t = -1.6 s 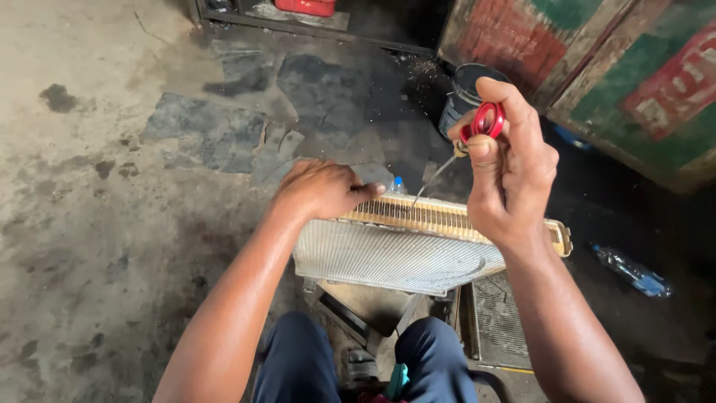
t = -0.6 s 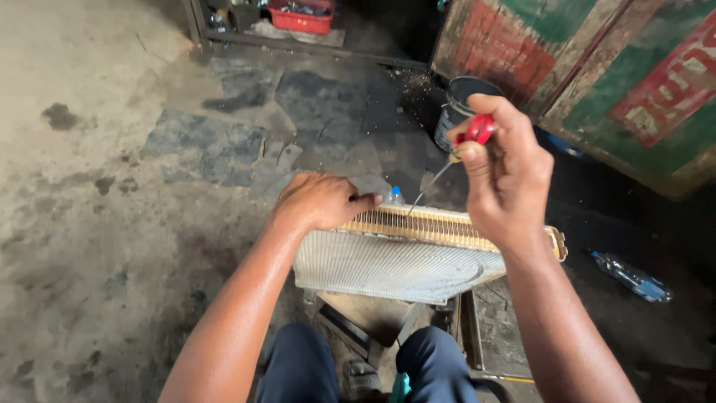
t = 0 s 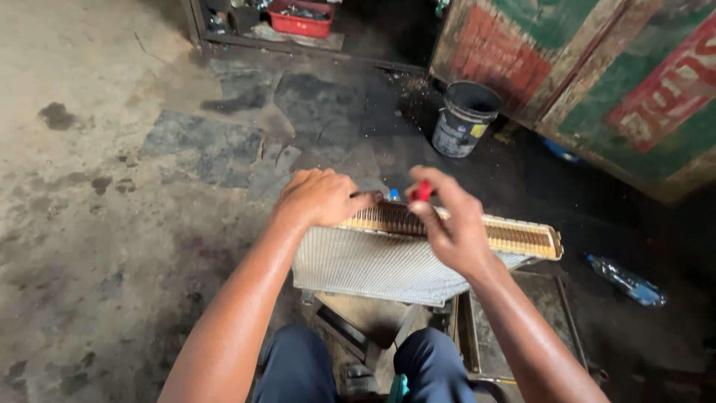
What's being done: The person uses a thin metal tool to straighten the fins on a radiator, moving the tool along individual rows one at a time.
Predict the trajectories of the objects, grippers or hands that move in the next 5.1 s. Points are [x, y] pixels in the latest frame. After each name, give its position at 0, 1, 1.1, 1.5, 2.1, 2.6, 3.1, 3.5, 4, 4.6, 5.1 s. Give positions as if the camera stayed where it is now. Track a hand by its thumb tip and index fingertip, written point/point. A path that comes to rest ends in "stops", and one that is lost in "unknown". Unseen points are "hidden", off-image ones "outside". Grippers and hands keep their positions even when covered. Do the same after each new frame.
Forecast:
thin metal rod with red ring handle: [421, 193] [481, 119] [478, 120] [467, 118] [411, 152] [406, 192] [420, 192] [442, 142] [406, 198] [447, 143] [407, 195]
left hand: [379, 196]/[350, 198] [383, 199]/[351, 213] [382, 200]/[350, 215] [382, 201]/[347, 219] [382, 198]/[352, 207] [378, 199]/[351, 205] [378, 198]/[352, 203] [380, 196]/[349, 212] [377, 196]/[354, 200] [382, 194]/[350, 209] [378, 197]/[355, 203]
right hand: [411, 196]/[418, 164] [576, 15]/outside [572, 18]/outside [544, 23]/outside [398, 150]/[402, 121] [402, 207]/[404, 182] [416, 191]/[421, 163] [441, 131]/[454, 92] [406, 211]/[403, 183] [462, 123]/[475, 78] [403, 210]/[405, 184]

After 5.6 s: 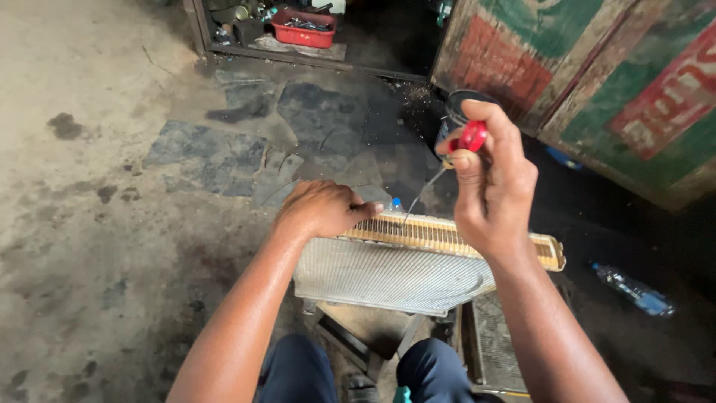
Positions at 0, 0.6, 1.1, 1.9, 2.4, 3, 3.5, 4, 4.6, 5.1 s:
thin metal rod with red ring handle: [452, 158] [405, 208] [464, 174] [478, 135] [480, 135] [473, 137] [419, 172] [409, 214] [457, 155] [404, 217]
right hand: [455, 142]/[476, 105] [399, 216]/[402, 186] [477, 177]/[483, 141] [586, 42]/[567, 7] [583, 42]/[560, 8] [572, 52]/outside [411, 179]/[414, 146] [404, 227]/[404, 199] [463, 146]/[479, 109] [401, 227]/[400, 196]

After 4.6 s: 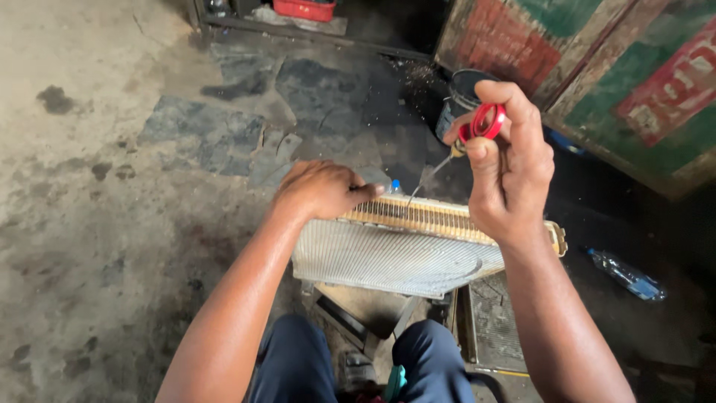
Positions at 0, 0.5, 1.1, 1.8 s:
thin metal rod with red ring handle: [462, 146] [405, 209] [482, 151] [403, 197]
right hand: [468, 136]/[485, 97] [402, 220]/[401, 188] [499, 147]/[517, 105] [402, 205]/[401, 175]

